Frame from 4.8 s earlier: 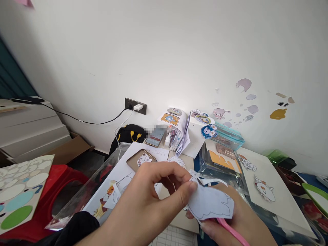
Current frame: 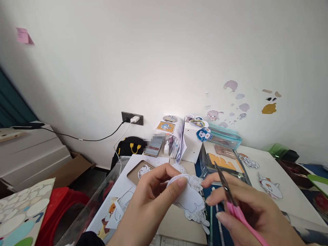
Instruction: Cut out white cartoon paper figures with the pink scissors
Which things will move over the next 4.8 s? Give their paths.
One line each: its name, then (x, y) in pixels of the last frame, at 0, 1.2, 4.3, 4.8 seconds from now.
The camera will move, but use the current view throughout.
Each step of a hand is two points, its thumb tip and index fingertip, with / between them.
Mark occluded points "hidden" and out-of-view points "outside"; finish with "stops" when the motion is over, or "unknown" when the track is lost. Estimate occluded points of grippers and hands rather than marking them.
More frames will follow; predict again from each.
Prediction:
pink scissors: (234, 208) (227, 206) hidden hidden
white paper figure with outline drawing: (187, 193) (200, 191) (206, 211) (206, 211)
left hand: (186, 177)/(182, 192) (186, 180)/(187, 179) (191, 192)/(187, 200) (190, 190)/(187, 199)

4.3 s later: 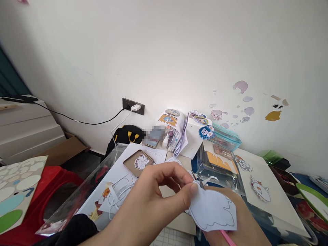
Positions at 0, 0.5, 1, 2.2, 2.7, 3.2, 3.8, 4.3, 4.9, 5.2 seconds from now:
pink scissors: hidden hidden (226, 235) (228, 235) (228, 234) (226, 230) (219, 218) (220, 221) (221, 224) (218, 219)
white paper figure with outline drawing: (212, 208) (212, 209) (211, 211) (206, 215) (204, 218) (202, 216) (201, 198) (200, 207) (199, 209) (196, 211)
left hand: (196, 187)/(192, 194) (195, 186)/(192, 194) (196, 188)/(192, 195) (192, 191)/(190, 200) (191, 193)/(188, 198) (193, 191)/(191, 197) (200, 173)/(196, 184) (197, 181)/(194, 191) (195, 182)/(193, 190) (194, 183)/(191, 190)

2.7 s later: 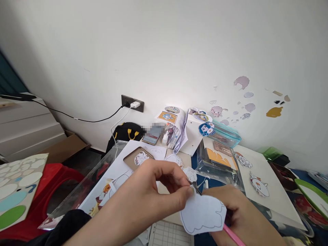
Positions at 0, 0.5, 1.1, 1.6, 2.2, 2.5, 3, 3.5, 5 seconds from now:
pink scissors: (227, 229) (225, 225) (217, 213) (218, 216) (220, 219) (217, 214) (216, 213) (216, 210) (215, 213)
white paper figure with outline drawing: (202, 213) (201, 212) (200, 194) (199, 203) (197, 205) (194, 207) (191, 206) (187, 193) (178, 192)
left hand: (190, 189)/(187, 194) (192, 187)/(190, 193) (199, 169)/(195, 180) (196, 178)/(193, 188) (194, 178)/(192, 186) (193, 179)/(190, 186) (192, 183)/(189, 183) (201, 180)/(197, 188) (191, 184)/(185, 190)
right hand: (207, 220)/(220, 228) (210, 219)/(221, 225) (203, 209)/(207, 219) unknown

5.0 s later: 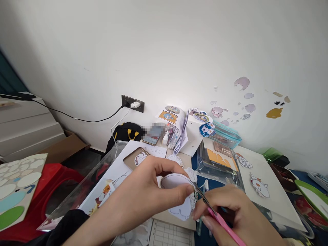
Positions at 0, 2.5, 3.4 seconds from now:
white paper figure with outline drawing: (179, 194) (180, 179) (180, 179)
left hand: (192, 186)/(186, 192) (198, 181)/(194, 202) (198, 182)/(193, 201)
right hand: (206, 220)/(194, 221) (200, 218)/(187, 211) (200, 214)/(187, 211)

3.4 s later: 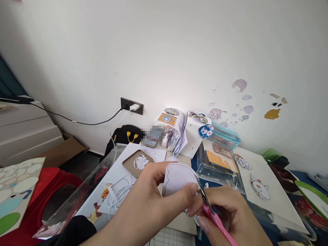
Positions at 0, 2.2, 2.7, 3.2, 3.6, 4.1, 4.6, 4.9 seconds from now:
left hand: (198, 185)/(193, 205) (196, 185)/(189, 205) (197, 182)/(193, 203) (196, 185)/(197, 200) (194, 184)/(195, 197) (193, 190)/(195, 203) (194, 187)/(197, 204) (194, 187)/(198, 202)

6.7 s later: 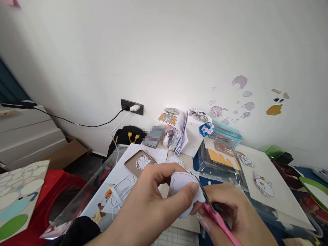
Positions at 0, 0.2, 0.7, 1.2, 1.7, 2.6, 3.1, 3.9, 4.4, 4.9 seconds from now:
left hand: (193, 183)/(191, 195) (196, 185)/(193, 199) (195, 184)/(196, 200) (195, 183)/(195, 200) (193, 187)/(195, 206) (191, 189)/(189, 195) (191, 188)/(193, 203) (196, 179)/(192, 193) (195, 183)/(187, 200) (194, 183)/(186, 199)
right hand: (203, 220)/(194, 210) (203, 216)/(196, 218) (200, 213)/(192, 215) (201, 214)/(191, 215) (202, 214)/(190, 216) (205, 216)/(192, 219) (205, 216)/(195, 221) (208, 230)/(198, 221) (209, 228)/(200, 217) (207, 226)/(199, 217)

